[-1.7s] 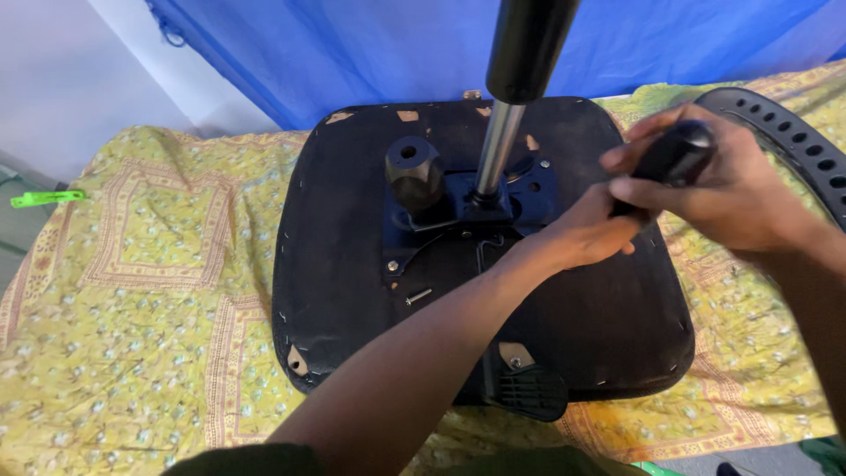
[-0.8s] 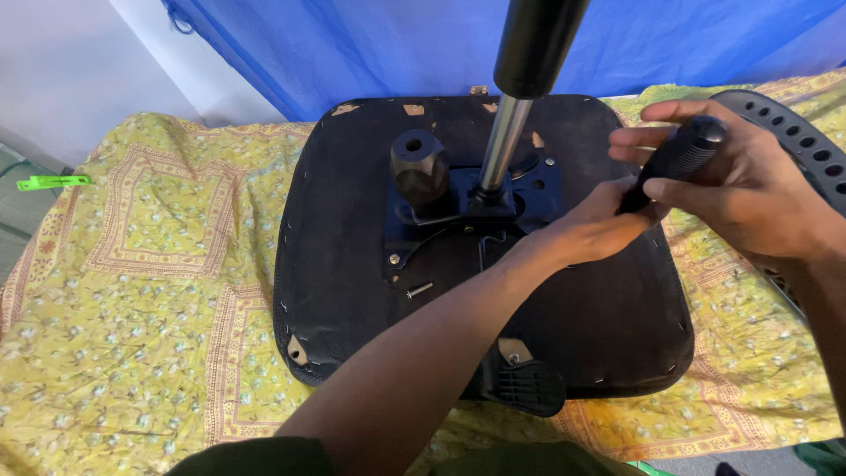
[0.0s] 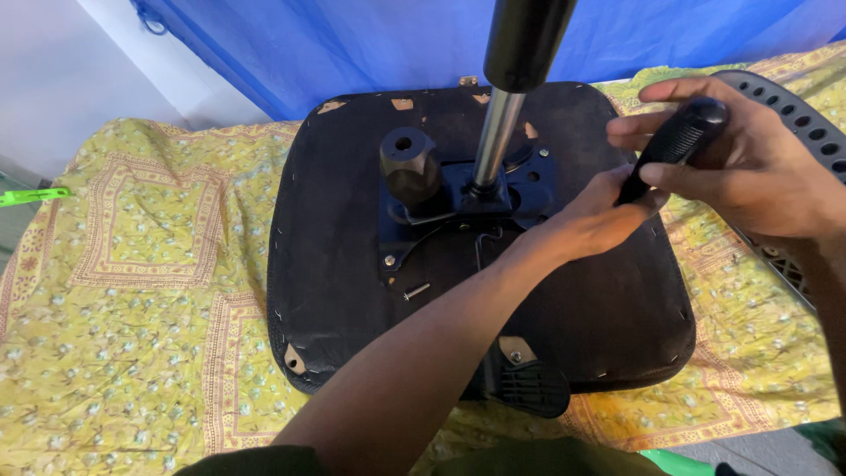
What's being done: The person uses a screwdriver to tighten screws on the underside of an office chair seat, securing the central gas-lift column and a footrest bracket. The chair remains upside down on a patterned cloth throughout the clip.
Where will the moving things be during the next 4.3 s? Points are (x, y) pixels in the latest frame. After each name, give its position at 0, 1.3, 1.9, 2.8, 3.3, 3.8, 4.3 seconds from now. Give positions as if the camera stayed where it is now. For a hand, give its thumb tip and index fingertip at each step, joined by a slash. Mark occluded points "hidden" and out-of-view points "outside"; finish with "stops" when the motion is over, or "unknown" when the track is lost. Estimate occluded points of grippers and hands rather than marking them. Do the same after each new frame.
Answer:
black-handled screwdriver: (658, 153) (664, 144) (664, 149) (653, 135) (655, 132) (653, 143) (648, 140)
left hand: (667, 192)/(658, 191) (661, 186)/(644, 180) (665, 190)/(654, 194) (649, 183)/(638, 173) (649, 188)/(630, 181) (657, 187)/(636, 194) (659, 183)/(640, 175)
right hand: (653, 168)/(653, 117) (632, 154)/(675, 118) (660, 166)/(657, 127) (640, 151)/(648, 113) (618, 141)/(677, 115) (636, 152)/(654, 115) (604, 150)/(625, 136)

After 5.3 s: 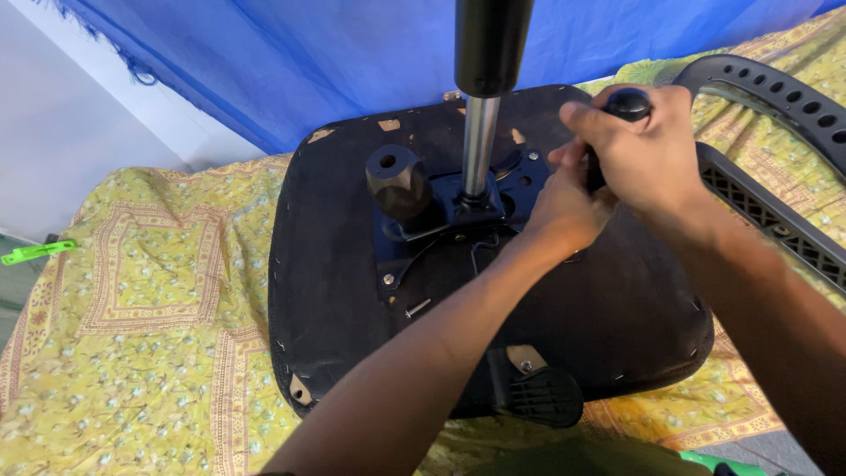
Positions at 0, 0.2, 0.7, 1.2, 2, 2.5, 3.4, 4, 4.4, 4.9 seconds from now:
black-handled screwdriver: (600, 164) (596, 168) (596, 166) (597, 173) (611, 172) (598, 177) (597, 170) (594, 176) (600, 168) (591, 182)
left hand: (625, 187)/(612, 184) (620, 186)/(612, 187) (621, 193)/(591, 173) (628, 191)/(608, 193) (636, 195)/(617, 164) (625, 196)/(598, 199) (622, 194)/(604, 194) (615, 195)/(596, 198) (628, 195)/(615, 177) (618, 199)/(596, 199)
right hand: (575, 112)/(580, 139) (565, 113)/(569, 137) (569, 116)/(581, 143) (574, 151)/(578, 158) (591, 141)/(590, 151) (576, 108)/(588, 137) (566, 126)/(573, 137) (580, 95)/(587, 131) (577, 128)/(580, 141) (577, 107)/(585, 145)

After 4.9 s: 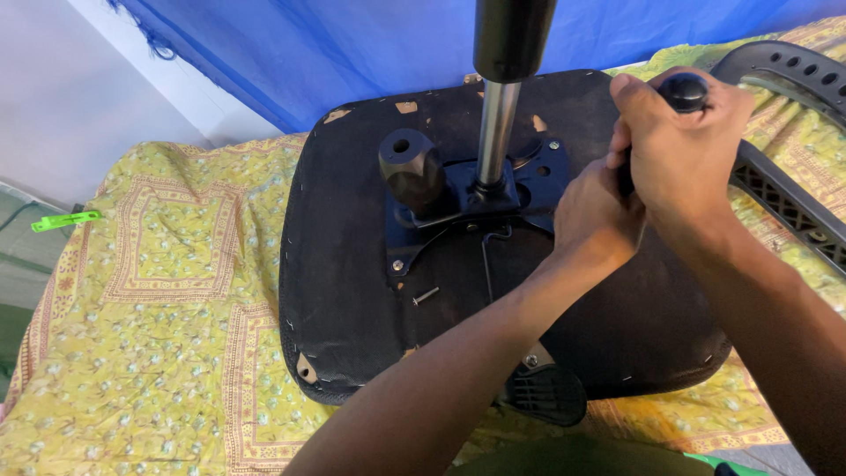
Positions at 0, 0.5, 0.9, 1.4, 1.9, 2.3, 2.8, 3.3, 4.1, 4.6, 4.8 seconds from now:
black-handled screwdriver: (627, 167) (635, 158) (628, 165) (626, 159) (629, 121) (624, 123) (627, 123) (636, 122) (638, 126) (640, 121) (638, 119)
left hand: (654, 186)/(629, 186) (659, 185)/(637, 179) (658, 185)/(625, 186) (651, 182)/(632, 177) (651, 169)/(630, 170) (647, 164)/(636, 161) (645, 169)/(621, 183) (643, 175)/(617, 177) (649, 178)/(627, 177) (651, 169)/(625, 170) (647, 175)/(627, 172)
right hand: (618, 83)/(624, 126) (603, 103)/(619, 139) (610, 91)/(620, 121) (604, 89)/(616, 121) (610, 134)/(601, 108) (603, 151)/(611, 115) (612, 148)/(603, 94) (604, 136)/(667, 90) (606, 147)/(671, 95) (605, 142)/(640, 106) (597, 141)/(658, 106)

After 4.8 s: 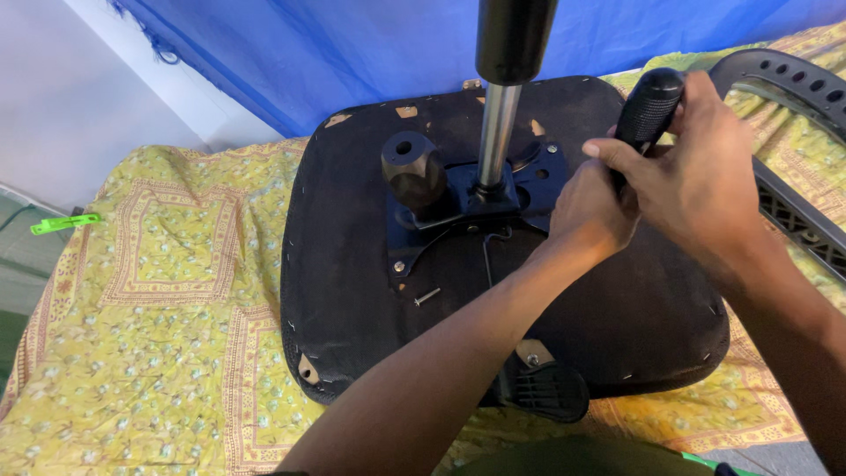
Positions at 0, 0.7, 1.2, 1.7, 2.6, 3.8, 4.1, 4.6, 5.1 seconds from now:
black-handled screwdriver: (637, 127) (632, 129) (647, 129) (632, 129) (637, 134) (644, 139) (653, 148) (632, 136) (630, 134)
left hand: (645, 182)/(626, 178) (641, 181)/(623, 192) (654, 178)/(637, 196) (650, 177)/(627, 181) (655, 183)/(646, 180) (654, 191)/(648, 165) (656, 199)/(654, 204) (642, 188)/(645, 187) (648, 186)/(633, 178)
right hand: (597, 148)/(656, 115) (597, 147)/(649, 100) (629, 148)/(631, 104) (603, 152)/(639, 101) (611, 160)/(611, 112) (598, 161)/(636, 130) (637, 178)/(622, 138) (601, 160)/(634, 120) (601, 157)/(637, 109)

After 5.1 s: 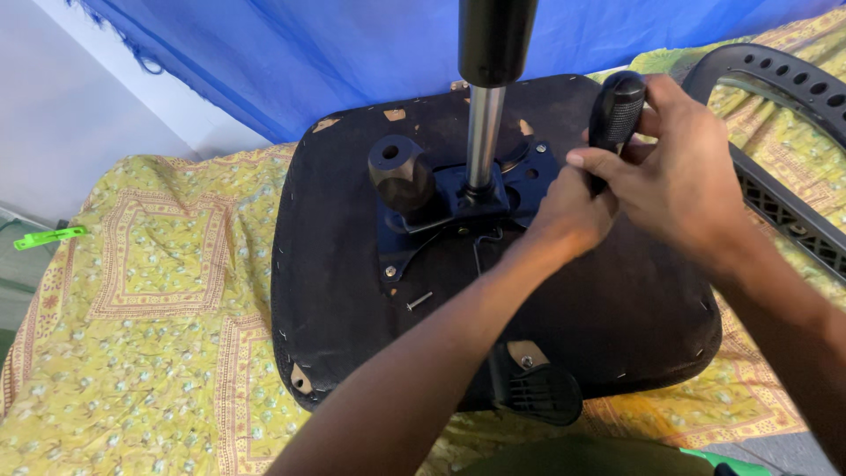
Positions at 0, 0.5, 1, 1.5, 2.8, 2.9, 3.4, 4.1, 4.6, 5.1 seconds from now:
black-handled screwdriver: (608, 132) (634, 145) (635, 140) (617, 130) (636, 142) (637, 145) (629, 142) (643, 135) (625, 133) (628, 139)
left hand: (628, 183)/(615, 175) (639, 198)/(632, 201) (643, 184)/(639, 155) (635, 181)/(623, 180) (641, 193)/(634, 176) (642, 195)/(641, 180) (646, 189)/(620, 172) (636, 197)/(618, 186) (633, 190)/(634, 179) (638, 186)/(627, 181)
right hand: (579, 156)/(612, 108) (607, 167)/(597, 129) (588, 154)/(629, 113) (591, 155)/(619, 87) (607, 168)/(599, 115) (612, 172)/(603, 136) (582, 164)/(612, 128) (612, 145)/(677, 101) (599, 158)/(615, 118) (590, 163)/(597, 113)

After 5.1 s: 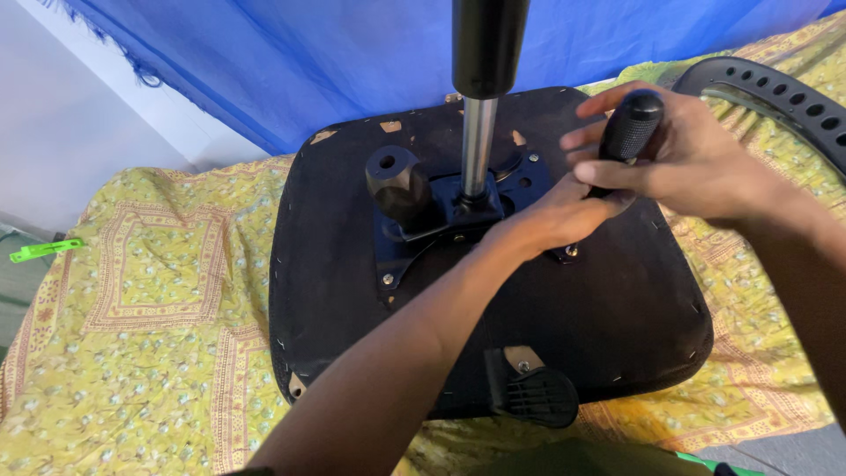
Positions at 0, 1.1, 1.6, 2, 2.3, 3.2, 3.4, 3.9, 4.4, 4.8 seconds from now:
black-handled screwdriver: (620, 145) (613, 140) (615, 139) (616, 136) (613, 137) (603, 144) (603, 137) (623, 145) stops
left hand: (630, 191)/(620, 186) (623, 193)/(615, 204) (623, 192)/(613, 192) (619, 192)/(610, 195) (619, 192)/(618, 191) (620, 189)/(611, 200) (620, 185)/(605, 202) (634, 194)/(624, 182) (622, 204)/(614, 190) (630, 195)/(620, 188)
right hand: (584, 168)/(590, 120) (599, 168)/(607, 120) (597, 164)/(625, 106) (587, 155)/(645, 109) (585, 162)/(632, 109) (582, 163)/(584, 104) (581, 157)/(597, 119) (593, 170)/(596, 118) (580, 168)/(610, 126) (601, 167)/(586, 121)

